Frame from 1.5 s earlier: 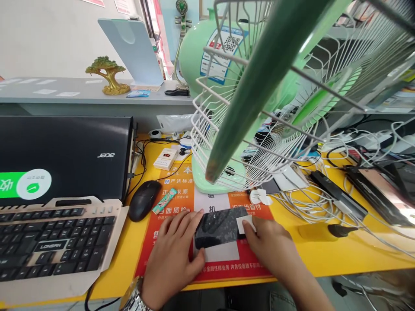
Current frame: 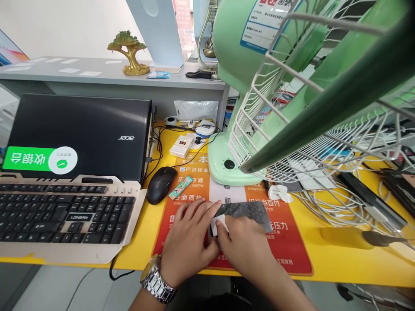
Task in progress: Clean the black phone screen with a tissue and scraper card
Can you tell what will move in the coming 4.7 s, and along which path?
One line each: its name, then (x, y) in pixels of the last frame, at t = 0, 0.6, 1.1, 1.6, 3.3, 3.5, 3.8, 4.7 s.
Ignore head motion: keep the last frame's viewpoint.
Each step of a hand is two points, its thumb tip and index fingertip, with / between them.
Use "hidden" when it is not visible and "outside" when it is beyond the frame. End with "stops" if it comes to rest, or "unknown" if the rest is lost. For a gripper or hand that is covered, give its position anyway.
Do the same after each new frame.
black phone: (241, 213) (236, 219) (229, 219) (241, 218) hidden (232, 220) (246, 209) (231, 219)
white scraper card: (217, 225) (258, 216) (240, 215) (265, 214) hidden (259, 211) (222, 213) (249, 209)
right hand: (222, 220)/(224, 233) (260, 215)/(268, 228) (243, 215)/(249, 224) (266, 213)/(274, 227) unknown

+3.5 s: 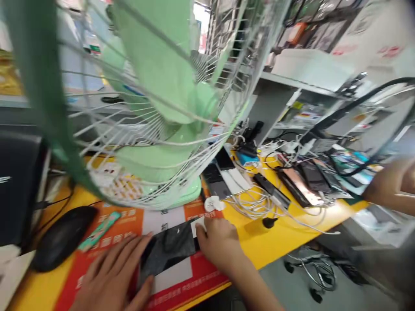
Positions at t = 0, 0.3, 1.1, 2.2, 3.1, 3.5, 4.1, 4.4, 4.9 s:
black phone: (170, 247) (182, 230) (164, 248) (162, 247) (171, 245) (172, 245) (172, 245) (170, 246) (168, 244)
white scraper card: (197, 226) (156, 243) (189, 228) (178, 243) (211, 233) (206, 237) (191, 243) (188, 244) (180, 247)
right hand: (198, 226)/(203, 233) (162, 243)/(166, 248) (186, 226)/(194, 234) (180, 241)/(187, 251) (211, 233)/(221, 248) (207, 236)/(214, 251) (193, 241)/(198, 252) (189, 241)/(196, 252) (182, 245)/(189, 256)

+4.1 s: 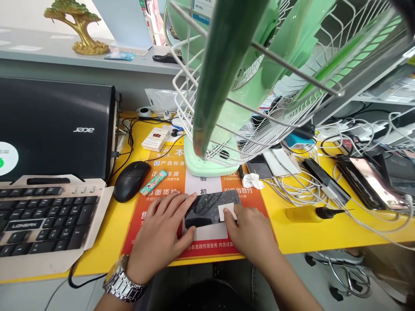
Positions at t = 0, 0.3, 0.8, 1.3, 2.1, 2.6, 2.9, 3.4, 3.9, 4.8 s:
white scraper card: (226, 212) (223, 212) (216, 213) (208, 214) (197, 214) (190, 214) (246, 182) (260, 163) stops
right hand: (229, 210)/(233, 221) (226, 209)/(230, 220) (219, 211)/(224, 222) (211, 212)/(216, 222) (199, 212)/(204, 222) (193, 211)/(196, 222) (251, 182)/(248, 197) (261, 167)/(259, 182) (241, 205)/(240, 197) (247, 202)/(238, 194)

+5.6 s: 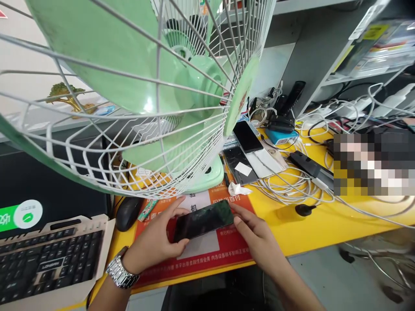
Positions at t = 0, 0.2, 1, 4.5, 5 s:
left hand: (180, 236)/(182, 197) (184, 237)/(184, 200) (197, 233)/(191, 210) (190, 232)/(185, 204) (189, 232)/(186, 203)
right hand: (233, 215)/(225, 204) (235, 213)/(226, 202) (230, 212)/(226, 195) (349, 175)/(352, 173) unknown

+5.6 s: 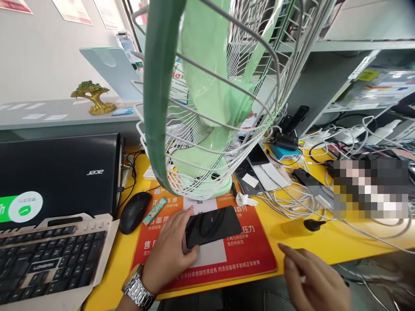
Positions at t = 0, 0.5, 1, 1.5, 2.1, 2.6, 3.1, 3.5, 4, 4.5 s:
black phone: (213, 226) (213, 226) (213, 227) (214, 234) (213, 235) (216, 235) (214, 233) (214, 233) (214, 233) (207, 233)
crumpled white tissue: (244, 200) (244, 200) (244, 200) (244, 200) (244, 200) (241, 201) (233, 230) (232, 228) (233, 236) (211, 231)
left hand: (190, 241)/(194, 209) (187, 242)/(192, 208) (184, 242)/(182, 210) (185, 242)/(187, 214) (184, 242)/(184, 216) (190, 243)/(193, 217) (192, 245)/(192, 214) (191, 247)/(194, 213) (192, 246)/(196, 214) (192, 248)/(197, 214)
right hand: (288, 258)/(280, 247) (235, 232)/(233, 209) (235, 235)/(231, 207) (234, 249)/(235, 216) (244, 238)/(243, 215) (248, 204)/(245, 205) (242, 234)/(234, 228) (239, 232)/(229, 227) (236, 239)/(230, 241) (219, 233)/(214, 236)

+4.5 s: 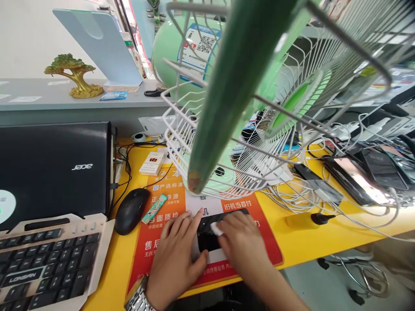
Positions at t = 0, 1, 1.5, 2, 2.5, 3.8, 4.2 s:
black phone: (214, 230) (230, 224) (226, 225) (227, 225) (234, 224) (225, 229) (232, 224)
crumpled white tissue: (217, 228) (202, 236) (214, 239) (212, 246) (201, 237) (240, 229) (204, 233)
right hand: (225, 229)/(221, 232) (208, 233)/(206, 237) (219, 237)/(215, 239) (221, 245)/(215, 246) (210, 230)/(206, 232) (241, 228)/(238, 230) (212, 233)/(210, 234)

